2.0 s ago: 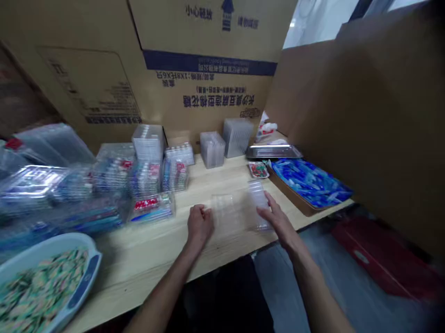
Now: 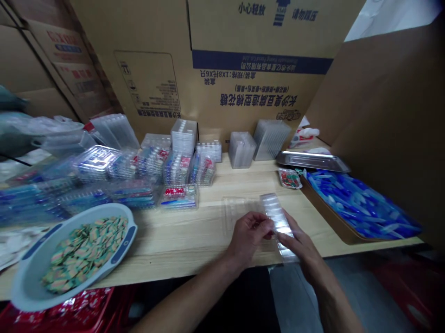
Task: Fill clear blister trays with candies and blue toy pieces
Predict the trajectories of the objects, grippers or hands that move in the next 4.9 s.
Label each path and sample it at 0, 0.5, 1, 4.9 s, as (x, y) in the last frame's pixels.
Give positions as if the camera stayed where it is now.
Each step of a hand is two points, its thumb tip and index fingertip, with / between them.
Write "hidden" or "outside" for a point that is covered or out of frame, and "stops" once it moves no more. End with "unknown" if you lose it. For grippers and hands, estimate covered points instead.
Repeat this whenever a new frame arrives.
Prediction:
stack of clear blister trays: (278, 225) (293, 225) (305, 225) hidden
clear blister tray: (271, 227) (253, 231) (201, 238) (203, 238)
left hand: (273, 224)/(270, 223) (248, 217)/(243, 223) (185, 238)/(181, 235) (9, 325)/(7, 326)

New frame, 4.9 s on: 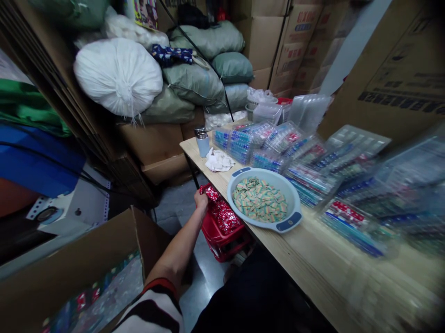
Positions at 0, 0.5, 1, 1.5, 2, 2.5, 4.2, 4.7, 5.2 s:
red candy packet: hidden hidden hidden (384, 268) (405, 292) (399, 271) (383, 285) stops
left hand: (208, 187)/(206, 187) (212, 188)/(211, 190) (206, 193)/(206, 192) (391, 254)/(403, 250) (414, 281)/(434, 284) (408, 325)/(407, 299) (402, 306)/(417, 307) unknown

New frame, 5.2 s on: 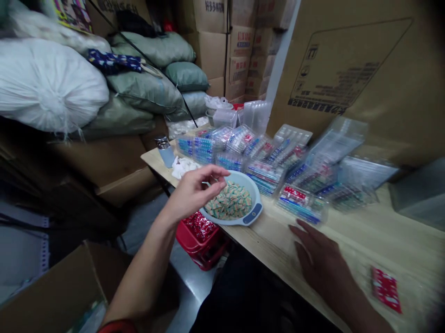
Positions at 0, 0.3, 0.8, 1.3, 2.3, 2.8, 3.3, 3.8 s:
small green and tan candy packet: hidden hidden hidden (236, 181) (234, 185) (237, 184) (275, 191) (390, 265)
right hand: (299, 246)/(289, 229) (244, 229)/(231, 218) (245, 193)/(239, 184) (242, 185)/(240, 180) (242, 193)/(234, 178) (238, 185)/(235, 184) (275, 191)/(275, 189) (393, 273)/(384, 268)

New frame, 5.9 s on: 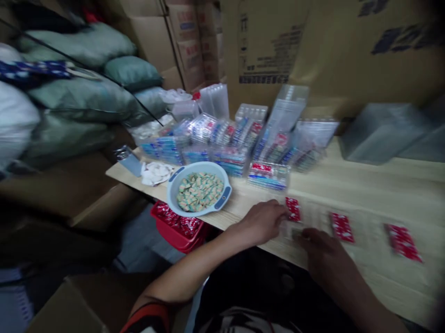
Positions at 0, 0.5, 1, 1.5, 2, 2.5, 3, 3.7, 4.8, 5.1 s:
small green and tan candy packet: hidden hidden (200, 177) (195, 176) (194, 178) (202, 175) (194, 179) (198, 178) (315, 226) (363, 246)
left hand: (275, 215)/(285, 215) (204, 185)/(208, 184) (202, 176)/(202, 177) (198, 175)/(199, 173) (200, 177)/(197, 176) (201, 191)/(201, 192) (200, 175)/(196, 177) (193, 193)/(196, 193) (350, 229)/(355, 227) (346, 243)/(358, 249)
right hand: (312, 250)/(291, 238) (254, 207)/(239, 203) (204, 179)/(204, 179) (203, 180)/(201, 182) (201, 177)/(198, 177) (206, 174)/(204, 173) (196, 177)/(197, 178) (202, 180)/(198, 177) (401, 223)/(387, 215) (421, 250)/(401, 240)

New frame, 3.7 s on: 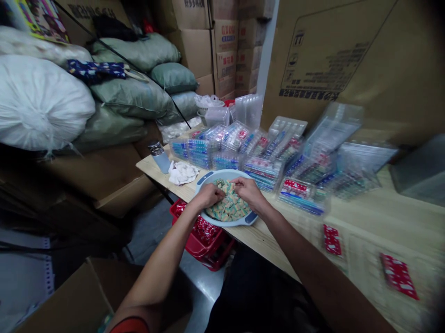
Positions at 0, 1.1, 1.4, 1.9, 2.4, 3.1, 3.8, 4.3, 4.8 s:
small green and tan candy packet: (234, 185) (377, 269) outside (437, 311) (420, 308) hidden hidden hidden hidden
left hand: (222, 199)/(225, 199) (431, 285)/(438, 284) (416, 299)/(435, 313) (431, 310)/(434, 315) (297, 218)/(311, 216) (223, 188)/(227, 185) (226, 178)/(224, 175) stops
right hand: (234, 187)/(229, 183) outside outside outside unknown

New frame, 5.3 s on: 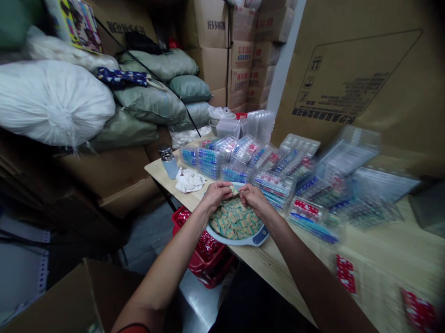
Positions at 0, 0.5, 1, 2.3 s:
small green and tan candy packet: (234, 190) (234, 190) (236, 189) outside
left hand: (235, 190)/(232, 186) (235, 192)/(234, 186) (236, 192)/(235, 185) outside
right hand: (238, 193)/(238, 191) (237, 191)/(238, 194) (239, 190)/(238, 192) outside

